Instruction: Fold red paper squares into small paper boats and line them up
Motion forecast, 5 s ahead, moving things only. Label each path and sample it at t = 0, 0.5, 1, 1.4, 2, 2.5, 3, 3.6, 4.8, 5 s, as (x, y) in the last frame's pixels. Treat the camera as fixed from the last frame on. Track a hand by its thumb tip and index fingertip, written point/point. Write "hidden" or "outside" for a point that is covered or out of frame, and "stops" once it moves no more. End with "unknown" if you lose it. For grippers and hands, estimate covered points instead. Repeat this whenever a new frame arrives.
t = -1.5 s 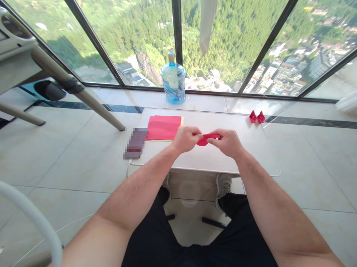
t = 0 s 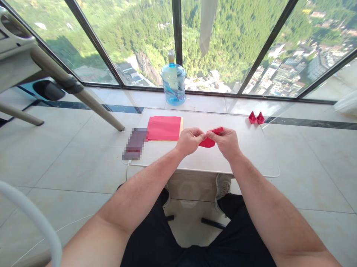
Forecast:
folded red paper: (209, 139) (210, 139) (208, 139) (215, 135) (206, 144) (204, 137) (203, 136) (203, 135) (206, 136) (209, 136)
left hand: (210, 134)/(205, 139) (208, 135)/(204, 140) (206, 136)/(204, 139) (203, 136)/(201, 140) (209, 139)/(212, 136) (210, 140)/(207, 128) (210, 140)/(203, 128) (207, 139)/(203, 126) (204, 137)/(206, 127) (204, 137)/(206, 127)
right hand: (207, 133)/(208, 133) (208, 132)/(210, 134) (213, 129)/(214, 127) (220, 124)/(223, 129) (213, 132)/(214, 135) (203, 134)/(208, 134) (203, 135)/(205, 134) (204, 134)/(203, 132) (209, 134)/(205, 134) (210, 134)/(206, 134)

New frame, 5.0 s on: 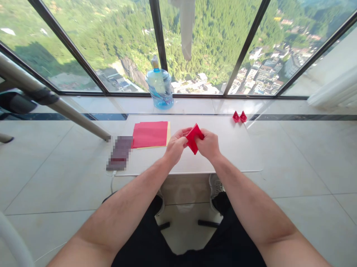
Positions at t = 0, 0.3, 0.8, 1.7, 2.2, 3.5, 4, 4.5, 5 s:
folded red paper: (195, 139) (195, 140) (191, 137) (189, 139) (189, 140) (186, 137) stops
left hand: (189, 140)/(191, 130) (191, 141)/(193, 129) (186, 140)/(187, 127) (196, 141)/(190, 129) (196, 141)/(192, 131) (193, 140)/(191, 132) (192, 139)/(189, 132) stops
right hand: (196, 137)/(192, 137) (196, 136)/(192, 135) (198, 137)/(191, 128) (191, 137)/(191, 131) (193, 136)/(193, 132) (192, 137)/(193, 135) stops

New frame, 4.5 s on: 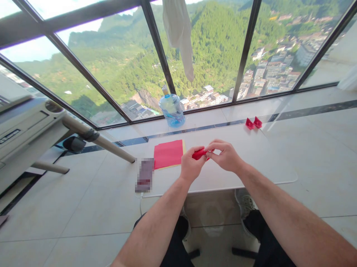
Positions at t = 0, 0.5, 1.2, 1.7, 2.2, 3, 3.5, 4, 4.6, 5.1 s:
folded red paper: (200, 154) (201, 155) (201, 155) (200, 155) (201, 155) (204, 156) (202, 157) (206, 156) stops
left hand: (207, 155)/(204, 147) (206, 154)/(204, 147) (206, 153)/(202, 147) (206, 153)/(202, 147) (207, 154)/(203, 148) (203, 149)/(198, 144) (202, 149)/(200, 149) (203, 149)/(203, 147) (205, 151)/(201, 152) (207, 151)/(204, 151)
right hand: (208, 153)/(205, 153) (208, 152)/(206, 151) (209, 152)/(208, 152) (208, 152)/(207, 153) (207, 152)/(206, 150) (211, 147)/(208, 146) (205, 157)/(201, 158) (210, 152)/(207, 151) stops

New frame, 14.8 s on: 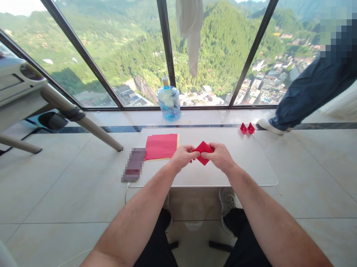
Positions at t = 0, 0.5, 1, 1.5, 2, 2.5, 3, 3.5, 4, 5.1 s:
folded red paper: (204, 153) (198, 142) (196, 150) (195, 152) (195, 153) (195, 154) (198, 156) stops
left hand: (200, 154)/(198, 154) (199, 146)/(193, 150) (200, 147)/(198, 143) (198, 153)/(197, 143) (196, 149)/(194, 140) (197, 153)/(194, 153) (201, 155)/(196, 156) (201, 156)/(197, 157) (204, 156)/(198, 158) (205, 154)/(198, 155)
right hand: (201, 154)/(203, 152) (202, 146)/(203, 148) (201, 150)/(203, 155) (201, 153)/(204, 158) (201, 154)/(203, 158) (200, 154)/(201, 156) (200, 153)/(199, 153) (197, 154)/(198, 147) (200, 152)/(200, 153) (201, 153)/(201, 152)

